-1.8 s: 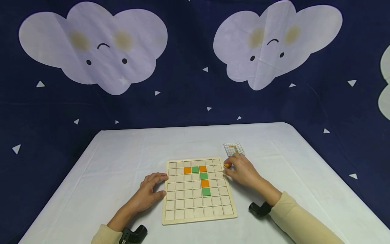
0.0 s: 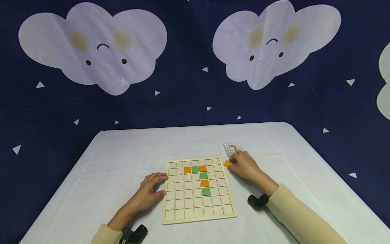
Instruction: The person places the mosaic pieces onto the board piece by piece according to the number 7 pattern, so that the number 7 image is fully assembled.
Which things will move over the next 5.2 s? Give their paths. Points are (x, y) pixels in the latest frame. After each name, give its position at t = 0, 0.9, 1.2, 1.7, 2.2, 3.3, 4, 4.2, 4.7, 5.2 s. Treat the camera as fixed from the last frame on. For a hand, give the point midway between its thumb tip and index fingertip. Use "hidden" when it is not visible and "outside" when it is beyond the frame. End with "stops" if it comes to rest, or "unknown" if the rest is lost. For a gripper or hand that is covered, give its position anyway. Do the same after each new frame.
orange square mosaic tile: (227, 163) (229, 164) (228, 164) (225, 167) (222, 172) (215, 183) (211, 193) (209, 195) (209, 198) (207, 200)
right hand: (230, 165) (232, 165) (231, 165) (228, 168) (226, 173) (218, 185) (213, 195) (212, 197) (211, 200) (210, 202)

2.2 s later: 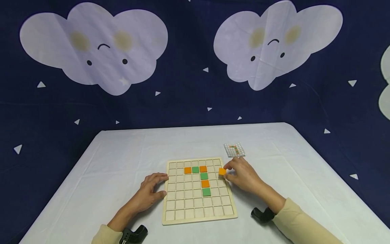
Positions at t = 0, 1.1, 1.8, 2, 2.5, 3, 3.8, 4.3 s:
orange square mosaic tile: (222, 172) (215, 184) (211, 194) (210, 196) (209, 199) (208, 201) (208, 201) hidden
right hand: (226, 173) (219, 185) (213, 195) (213, 197) (211, 201) stops

